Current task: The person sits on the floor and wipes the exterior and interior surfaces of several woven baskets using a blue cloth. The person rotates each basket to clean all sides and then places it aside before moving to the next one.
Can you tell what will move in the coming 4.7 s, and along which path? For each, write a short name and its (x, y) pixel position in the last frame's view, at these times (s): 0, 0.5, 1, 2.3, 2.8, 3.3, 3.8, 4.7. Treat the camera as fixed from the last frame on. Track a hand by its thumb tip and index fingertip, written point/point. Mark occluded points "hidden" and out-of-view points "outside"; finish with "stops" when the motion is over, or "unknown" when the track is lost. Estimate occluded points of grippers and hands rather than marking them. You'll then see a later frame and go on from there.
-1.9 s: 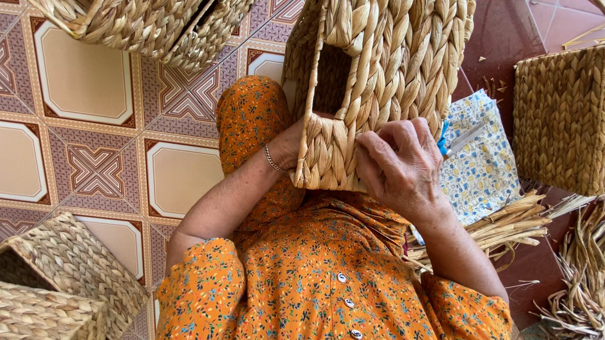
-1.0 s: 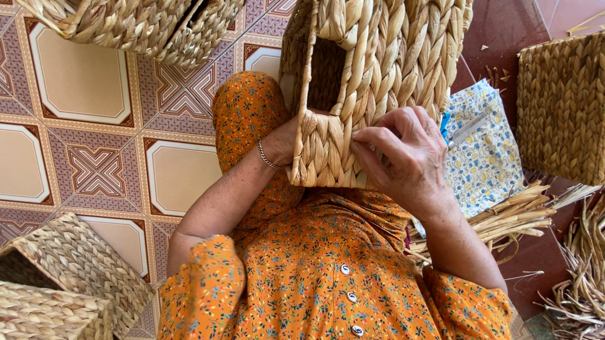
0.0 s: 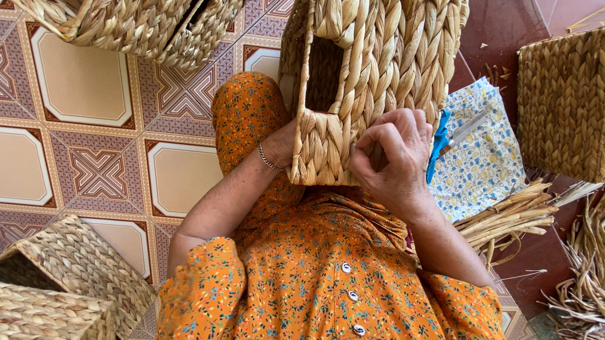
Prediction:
woven rectangular basket with handle slots: (373, 78) (372, 80) (375, 79) (372, 79) (368, 78) (366, 75) stops
left hand: (336, 137)/(345, 138) (337, 134)/(347, 135) (335, 132)/(347, 133) (328, 119)/(349, 123) (292, 103)/(325, 101) (327, 156)/(336, 143) (316, 151)/(327, 135) (319, 165)/(328, 143)
right hand: (359, 148)/(365, 143) (355, 148)/(356, 142) (359, 160)/(354, 146) (355, 149)/(359, 142) (363, 142)/(366, 141) (361, 132)/(358, 131) (348, 137)/(353, 111) (332, 114)/(349, 117)

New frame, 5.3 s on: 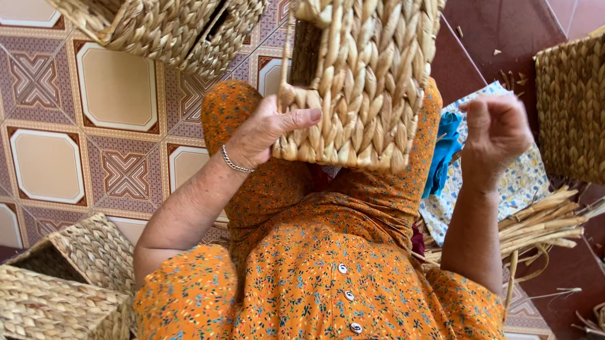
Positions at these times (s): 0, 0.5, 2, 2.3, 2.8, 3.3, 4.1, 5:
woven rectangular basket with handle slots: (359, 76) (344, 47) (372, 49) (380, 43) (385, 43) (386, 44) (383, 40) (347, 25)
knife with wooden handle: (471, 136) (471, 136) (431, 164) (391, 159) (385, 157) (377, 142) (368, 131) (460, 168)
left hand: (315, 117)/(318, 114) (301, 88)/(294, 65) (357, 83)/(355, 76) (353, 87)/(344, 80) (358, 92)/(346, 83) (359, 88)/(346, 82) (355, 85)/(339, 80) (277, 48)/(290, 53)
right hand: (476, 101)/(473, 108) (447, 200)/(443, 205) (428, 183)/(461, 128) (385, 170)/(403, 116) (379, 168)/(393, 115) (370, 152)/(385, 99) (367, 144)/(381, 89) (444, 169)/(476, 160)

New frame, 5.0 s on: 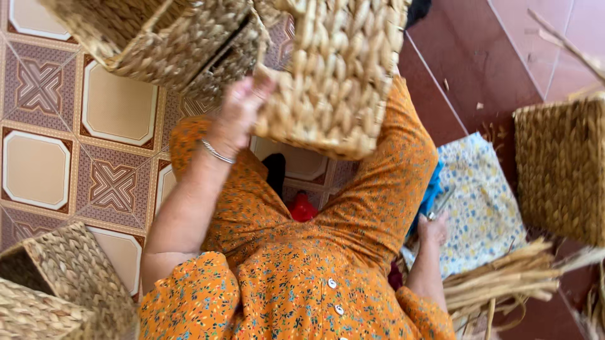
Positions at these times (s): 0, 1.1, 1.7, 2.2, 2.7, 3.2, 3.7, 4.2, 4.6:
woven rectangular basket with handle slots: (333, 68) (326, 67) (270, 63) (270, 63) (270, 63) (270, 63) (270, 63) (270, 63) (304, 51)
blue cloth: (430, 192) (446, 191) (390, 179) (257, 145) (275, 156) (269, 188) (262, 216) (347, 124) (298, 72)
left hand: (267, 80)/(280, 86) (243, 46)/(245, 49) (362, 168)/(356, 108) (308, 141)/(290, 74) (281, 110)/(285, 86) (280, 92)/(290, 76) (282, 105)/(307, 90) (258, 87)/(226, 50) (236, 60)/(211, 36)
right hand: (423, 208)/(453, 201) (434, 184)/(439, 186) (443, 122)/(446, 95) (364, 108)/(368, 64) (391, 95)/(383, 59) (379, 102)/(349, 81) (356, 118)/(337, 93) (409, 67)/(435, 28) (349, 69)/(376, 29)

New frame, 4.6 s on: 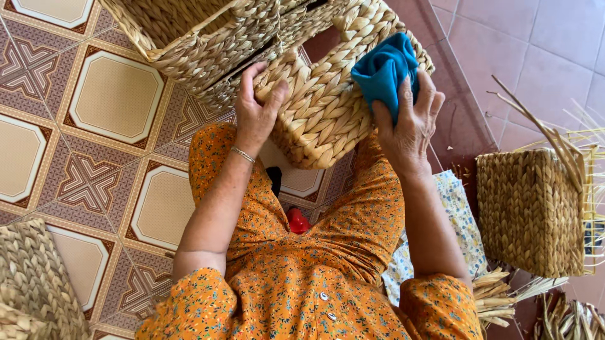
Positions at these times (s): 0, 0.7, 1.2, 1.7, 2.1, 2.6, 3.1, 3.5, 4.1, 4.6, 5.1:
woven rectangular basket with handle slots: (338, 83) (342, 92) (348, 97) (358, 81) (351, 92) (346, 89) (346, 87) (335, 89) (325, 82) (353, 92) (322, 120)
blue cloth: (386, 74) (403, 32) (407, 26) (316, 104) (368, 66) (435, 40) (391, 107) (374, 152) (354, 163) (408, 151) (363, 121)
left hand: (283, 81)/(262, 61) (280, 83)/(276, 84) (276, 83)/(277, 101) (274, 83)/(278, 98) (277, 87)/(282, 98) (272, 80)/(277, 92) (268, 72)/(268, 92) (246, 80)/(253, 88) (247, 39)/(246, 64) (260, 102)/(274, 102) (239, 147)/(253, 143)
right hand: (377, 100)/(404, 72) (392, 47)/(416, 16) (397, 40)/(423, 8) (343, 127)/(328, 111) (381, 94)/(380, 71) (429, 63)/(441, 43) (393, 131)/(405, 117) (379, 145)/(382, 142) (352, 159)/(365, 157) (399, 148)/(413, 148) (353, 143)/(364, 121)

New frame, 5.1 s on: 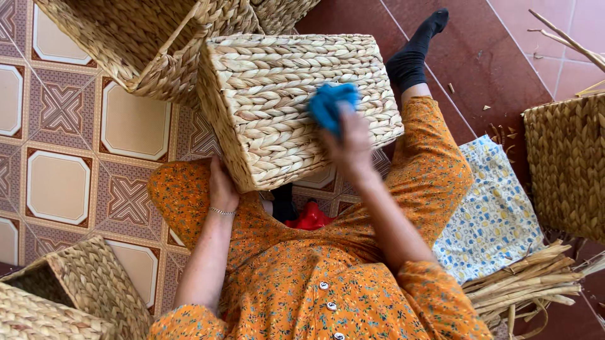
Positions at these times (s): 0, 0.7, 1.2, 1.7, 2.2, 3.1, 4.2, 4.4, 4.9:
woven rectangular basket with handle slots: (298, 106) (288, 106) (280, 111) (282, 109) (287, 100) (285, 104) (296, 106) (295, 108) (290, 106)
blue cloth: (333, 106) (275, 91) (366, 63) (264, 43) (233, 162) (340, 112) (247, 118) (224, 80) (380, 97)
right hand: (327, 132)/(333, 107) (279, 123)/(279, 102) (353, 70)/(367, 51) (279, 72)/(270, 49) (272, 175)/(252, 161) (350, 130)/(346, 113) (280, 132)/(261, 113) (255, 102)/(233, 82) (375, 106)/(393, 89)

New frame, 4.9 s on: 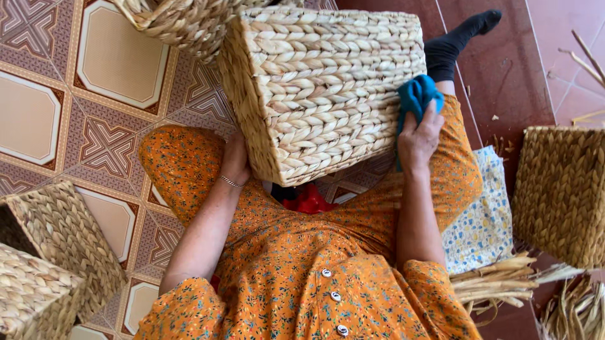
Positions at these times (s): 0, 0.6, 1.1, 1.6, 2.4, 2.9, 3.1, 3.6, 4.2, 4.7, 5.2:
woven rectangular basket with handle slots: (323, 93) (344, 84) (361, 110) (367, 93) (359, 81) (342, 82) (333, 80) (332, 84) (336, 85) (344, 78) (351, 76)
blue cloth: (419, 102) (475, 123) outside (520, 118) (469, 21) (251, 89) (366, 53) (271, 108) (396, 65) (391, 55) (262, 94)
left hand: (243, 126)/(257, 121) (295, 123)/(314, 106) (286, 151)/(327, 118) (253, 109)/(276, 87) (262, 128)/(279, 140) (258, 85)/(241, 66) (253, 90)/(235, 71) (251, 84)/(246, 72) (254, 86)/(248, 69) (254, 84)/(254, 71) (254, 86)/(252, 74)
right hand: (411, 111)/(434, 97) (456, 147)/(494, 131) (562, 146)/outside (522, 117)/(544, 104) (454, 47)/(483, 21) (279, 112)/(254, 89) (371, 78)/(365, 55) (280, 137)/(268, 116) (397, 78)/(411, 55) (372, 85)/(417, 49) (292, 112)/(290, 78)

